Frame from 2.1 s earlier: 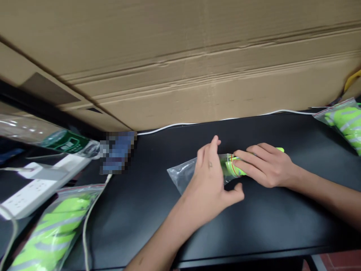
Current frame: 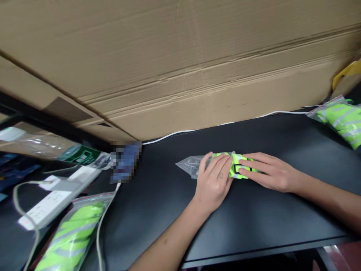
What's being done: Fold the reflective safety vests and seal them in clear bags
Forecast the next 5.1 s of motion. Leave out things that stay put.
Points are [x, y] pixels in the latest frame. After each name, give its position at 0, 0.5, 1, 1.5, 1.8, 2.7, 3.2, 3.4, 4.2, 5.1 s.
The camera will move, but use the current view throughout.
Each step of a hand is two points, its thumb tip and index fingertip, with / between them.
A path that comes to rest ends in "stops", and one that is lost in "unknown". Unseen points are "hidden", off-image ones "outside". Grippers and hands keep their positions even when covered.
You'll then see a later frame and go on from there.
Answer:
neon green reflective vest: [235, 166] [229, 159] [224, 158] [221, 161] [228, 164] [216, 172] [219, 176] [218, 180] [232, 176] [228, 195]
clear zip bag: [203, 165] [211, 159] [210, 159] [209, 164] [222, 164] [212, 172] [215, 176] [216, 180] [230, 177] [226, 192]
left hand: [231, 170]/[237, 161] [236, 171]/[246, 156] [232, 170]/[240, 160] [234, 171]/[237, 160] [242, 171]/[227, 151] [231, 170]/[220, 151] [237, 178]/[223, 159] [237, 179]/[229, 168] [246, 185]/[241, 181] [222, 201]/[198, 146]
right hand: [251, 174]/[241, 173] [244, 175]/[237, 167] [250, 168]/[239, 164] [247, 168]/[239, 161] [248, 170]/[242, 166] [223, 174]/[216, 169] [241, 171]/[220, 173] [235, 172]/[221, 181] [245, 161]/[245, 169] [247, 173]/[244, 173]

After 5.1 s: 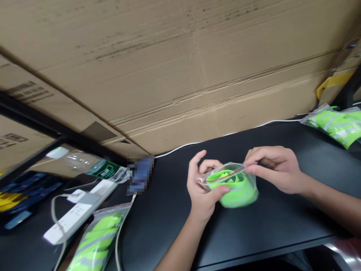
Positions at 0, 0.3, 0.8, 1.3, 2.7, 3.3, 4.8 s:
neon green reflective vest: [235, 187] [248, 194] [242, 200] [250, 221] [235, 197] [239, 201] [251, 214]
clear zip bag: [233, 184] [247, 191] [241, 197] [249, 218] [234, 195] [238, 199] [250, 212]
left hand: [230, 190]/[208, 152] [233, 172]/[236, 168] [241, 174]/[241, 168] [254, 183]/[259, 181] [228, 166]/[229, 166] [232, 168]/[232, 170] [240, 176]/[242, 178]
right hand: [248, 169]/[246, 169] [247, 157]/[247, 158] [247, 167]/[245, 169] [249, 194]/[231, 182] [248, 160]/[253, 166] [248, 163]/[253, 169] [242, 179]/[245, 181]

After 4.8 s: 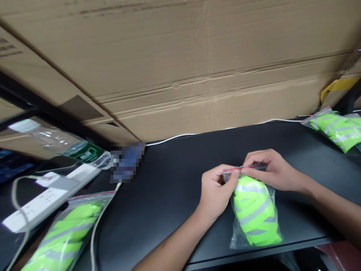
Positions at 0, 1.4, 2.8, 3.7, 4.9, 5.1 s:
neon green reflective vest: [256, 211] [218, 183] [152, 156] stops
clear zip bag: [254, 208] [223, 180] [153, 154] stops
neon green reflective vest: [337, 129] [337, 129] [264, 135] [243, 149] [236, 154] [236, 156]
clear zip bag: [334, 128] [334, 128] [262, 135] [241, 153] [236, 154] [235, 156]
left hand: [241, 170]/[242, 173] [219, 203]/[214, 174] [221, 159]/[220, 163] [240, 168]/[239, 177] [228, 163]/[224, 151] [229, 165]/[226, 152]
right hand: [242, 174]/[245, 176] [237, 167]/[241, 177] [272, 139]/[265, 135] [241, 171]/[243, 170] [261, 141]/[256, 140] [261, 149]/[246, 145]

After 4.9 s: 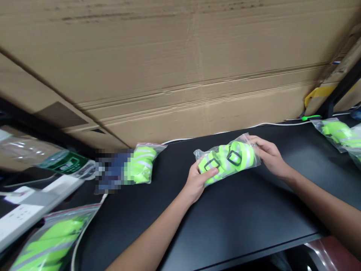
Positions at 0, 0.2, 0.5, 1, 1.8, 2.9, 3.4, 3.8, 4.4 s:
neon green reflective vest: [227, 160] [227, 162] [231, 166] [233, 169] [210, 178] [222, 177] [230, 192] [229, 194] [230, 189]
clear zip bag: [228, 159] [228, 161] [232, 164] [234, 169] [189, 134] [275, 134] stops
left hand: [220, 169]/[216, 157] [221, 171]/[218, 158] [225, 175]/[222, 162] [233, 180]/[226, 166] [175, 150]/[178, 149] [218, 191]/[213, 178] [223, 214]/[221, 201] [231, 238]/[226, 225] [225, 216]/[225, 194]
right hand: [251, 147]/[246, 146] [251, 154]/[237, 151] [252, 163]/[237, 156] [238, 181]/[227, 160] [239, 156]/[237, 144] [231, 179]/[222, 160] [240, 176]/[239, 177] [231, 163]/[231, 154] [237, 137]/[236, 147]

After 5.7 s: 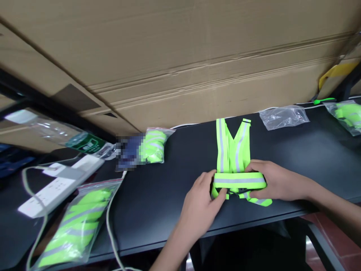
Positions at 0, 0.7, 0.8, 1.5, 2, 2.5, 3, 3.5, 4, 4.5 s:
neon green reflective vest: [237, 167] [245, 184] [244, 183] [240, 171] [237, 177] [238, 180] [236, 177] [236, 177] [240, 179] [235, 175]
left hand: [221, 187]/[219, 172] [242, 225]/[239, 218] [239, 219]/[240, 216] [243, 192]/[236, 171] [204, 192]/[181, 170] [193, 205]/[185, 185] [248, 198]/[238, 176] unknown
right hand: [252, 193]/[249, 180] [265, 230]/[255, 197] [264, 231]/[256, 193] [254, 201]/[252, 177] [284, 169]/[285, 163] [297, 178]/[308, 163] [235, 155]/[237, 138] [231, 158]/[235, 140] [239, 133]/[244, 136] [236, 127]/[240, 126]

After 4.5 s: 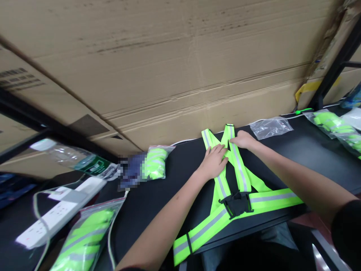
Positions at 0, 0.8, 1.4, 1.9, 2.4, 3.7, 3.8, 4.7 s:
neon green reflective vest: [235, 184] [233, 189] [235, 192] [243, 200] [244, 202] [241, 202] [241, 202] [242, 195]
left hand: [227, 157]/[229, 150] [224, 153]/[227, 149] [229, 157]/[230, 150] [232, 162]/[232, 157] [236, 165]/[231, 156] [238, 168]/[232, 154] [238, 168]/[232, 155] [236, 160]/[236, 152]
right hand: [231, 139]/[234, 138] [224, 136]/[227, 136] [228, 137]/[222, 125] [223, 139]/[223, 133] [208, 140]/[209, 136] [211, 139]/[210, 137] [210, 139]/[209, 136] [224, 137]/[225, 126]

